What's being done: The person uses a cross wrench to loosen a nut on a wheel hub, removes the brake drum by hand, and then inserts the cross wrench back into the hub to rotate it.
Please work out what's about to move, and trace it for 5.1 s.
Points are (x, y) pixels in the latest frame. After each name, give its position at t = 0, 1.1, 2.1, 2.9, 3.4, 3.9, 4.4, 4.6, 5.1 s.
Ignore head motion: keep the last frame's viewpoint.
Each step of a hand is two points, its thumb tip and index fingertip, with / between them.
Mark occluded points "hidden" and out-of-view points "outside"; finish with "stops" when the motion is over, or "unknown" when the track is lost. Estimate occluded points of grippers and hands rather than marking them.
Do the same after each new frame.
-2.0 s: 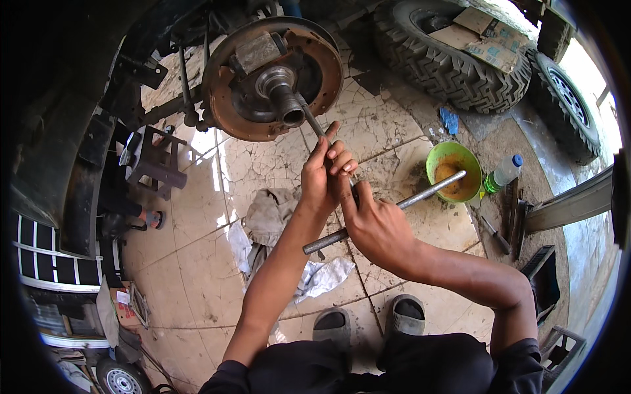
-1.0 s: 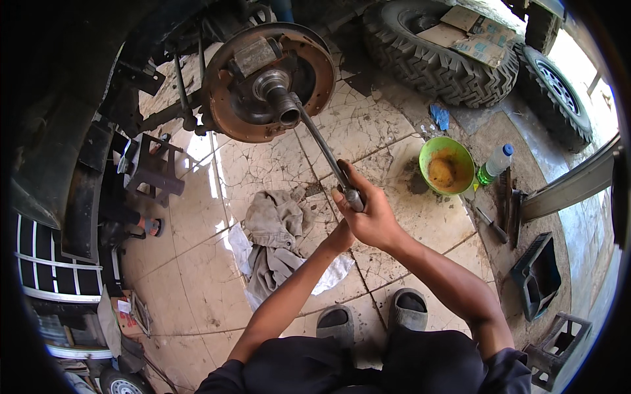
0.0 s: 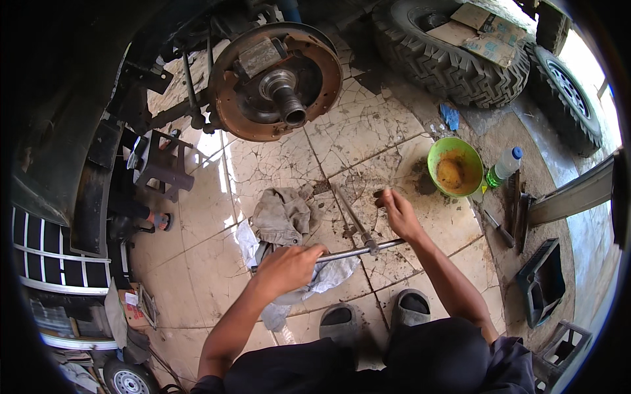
steel T-handle socket wrench: (366, 236) (360, 228) (352, 188) (349, 197) (346, 197) (349, 200) (354, 197) (348, 204) (367, 192)
left hand: (314, 257)/(321, 248) (363, 279)/(359, 275) (358, 226)/(351, 224) (348, 225)/(327, 227) (250, 244)/(278, 237) (372, 123)/(388, 147) (356, 213)/(368, 206) (348, 220)/(361, 228) (351, 228)/(332, 235)
right hand: (391, 190)/(385, 197) (352, 232)/(360, 231) (341, 175)/(342, 154) (366, 234)/(352, 195) (351, 206)/(346, 176) (329, 203)/(341, 178) (339, 198)/(349, 177) (327, 168)/(337, 147) (454, 153)/(443, 165)

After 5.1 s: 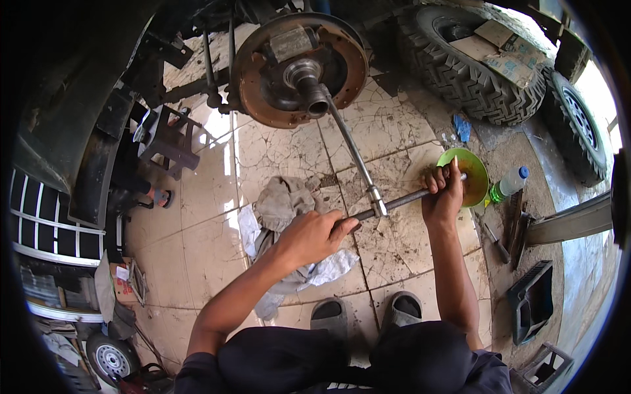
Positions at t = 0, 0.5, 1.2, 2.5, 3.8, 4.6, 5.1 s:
left hand: (354, 226)/(334, 232) (345, 228)/(322, 231) (224, 201)/(252, 229) (325, 120)/(338, 110) (266, 186)/(292, 179) (336, 139)/(344, 126) (337, 140)/(345, 124)
right hand: (459, 164)/(448, 174) (392, 221)/(421, 182) (359, 196)/(363, 164) (371, 200)/(361, 169) (367, 204)/(372, 175) (369, 205)/(356, 176) (369, 207)/(356, 179)

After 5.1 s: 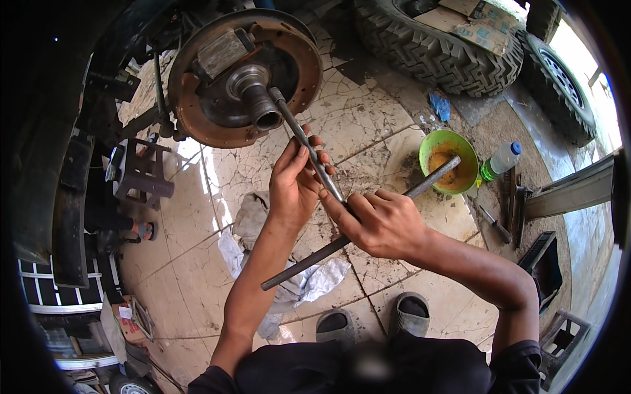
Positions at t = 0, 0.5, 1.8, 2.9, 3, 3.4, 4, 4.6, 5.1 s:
steel T-handle socket wrench: (343, 207) (343, 201) (316, 215) (380, 235) (386, 240) (401, 235) (404, 236) (374, 261) (340, 268)
left hand: (301, 149)/(309, 127) (250, 214)/(303, 187) (175, 232)/(222, 282) (302, 185)/(315, 178) (299, 185)/(294, 175) (299, 191)/(300, 188) (362, 256)/(311, 231) (360, 310)/(317, 276) (271, 224)/(286, 225)
right hand: (350, 221)/(328, 194) (348, 214)/(334, 189) (313, 224)/(319, 174) (375, 241)/(374, 216) (385, 250)/(381, 227) (422, 241)/(405, 231) (417, 219)/(419, 231) (377, 229)/(381, 241) (372, 291)/(338, 261)

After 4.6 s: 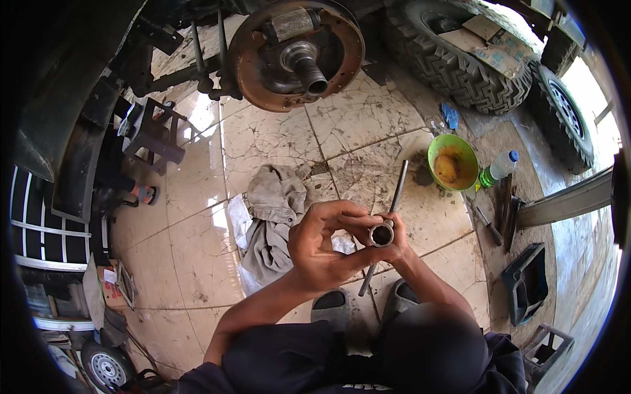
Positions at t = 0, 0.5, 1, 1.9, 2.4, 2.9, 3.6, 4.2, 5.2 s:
steel T-handle socket wrench: (385, 230) (355, 232) (392, 217) (370, 132) (370, 140) (366, 143) (355, 157) (352, 159) (354, 154)
left hand: (385, 252)/(354, 212) (294, 186)/(307, 190) (338, 114)/(365, 128) (303, 94)/(344, 87) (244, 165)/(275, 199) (248, 175)/(272, 206) (316, 91)/(328, 80) (313, 96)/(324, 74) (316, 79)/(330, 75)
right hand: (384, 212)/(386, 223) (389, 248)/(354, 226) (385, 227)/(391, 184) (377, 147)/(362, 95) (371, 167)/(366, 107) (372, 162)/(367, 111) (364, 175)/(348, 124) (358, 175)/(341, 133) (356, 168)/(340, 121)

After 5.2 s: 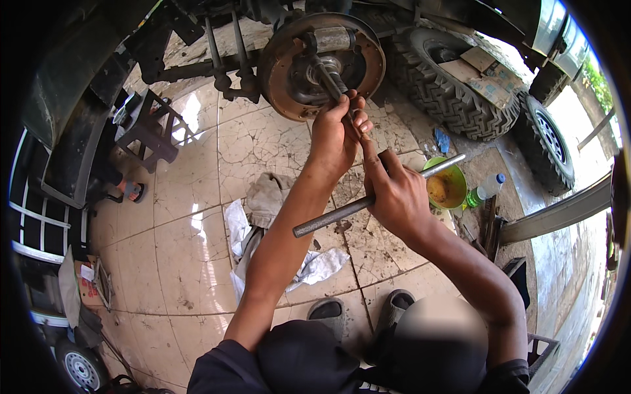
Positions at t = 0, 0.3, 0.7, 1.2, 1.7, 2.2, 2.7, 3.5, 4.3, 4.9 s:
steel T-handle socket wrench: (374, 167) (362, 166) (357, 169) (354, 172) (361, 174) (377, 171) (367, 170) (361, 172) (359, 160) (363, 173)
left hand: (344, 95)/(358, 93) (326, 90)/(348, 91) (199, 159)/(294, 202) (295, 165)/(323, 165) (348, 222)/(340, 224) (280, 223)/(289, 208) (196, 191)/(219, 205) (115, 145)/(146, 187) (224, 64)/(293, 169) (385, 15)/(385, 111)
right hand: (374, 181)/(368, 137) (362, 182)/(354, 130) (343, 190)/(349, 135) (337, 166)/(346, 136) (448, 116)/(424, 124) (456, 135)/(462, 118) (362, 176)/(355, 139) (346, 181)/(354, 131) (348, 183)/(360, 138) (339, 186)/(359, 145)

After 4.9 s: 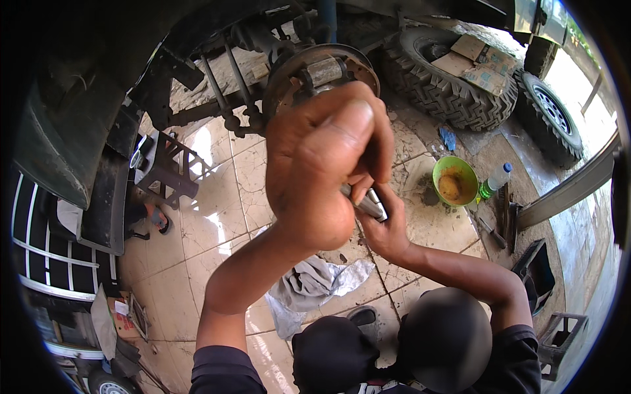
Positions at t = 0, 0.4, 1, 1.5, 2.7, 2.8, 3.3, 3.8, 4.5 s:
steel T-handle socket wrench: (366, 200) (381, 193) (372, 197) (377, 191) (380, 210) (376, 204) (375, 201) (374, 201) (377, 197)
left hand: (347, 101)/(364, 169) (288, 125)/(350, 175) (229, 163)/(301, 224) (301, 128)/(337, 216) (357, 159)/(353, 147) (356, 156)/(350, 142) (353, 149)/(347, 136) (331, 169)/(350, 158) (302, 209)/(341, 153)
right hand: (352, 207)/(364, 166) (361, 213)/(358, 197) (339, 234)/(344, 212) (343, 234)/(349, 217) (379, 236)/(380, 221) (375, 232)/(375, 216) (373, 228)/(373, 210) (374, 226)/(375, 209) (374, 221)/(377, 208)

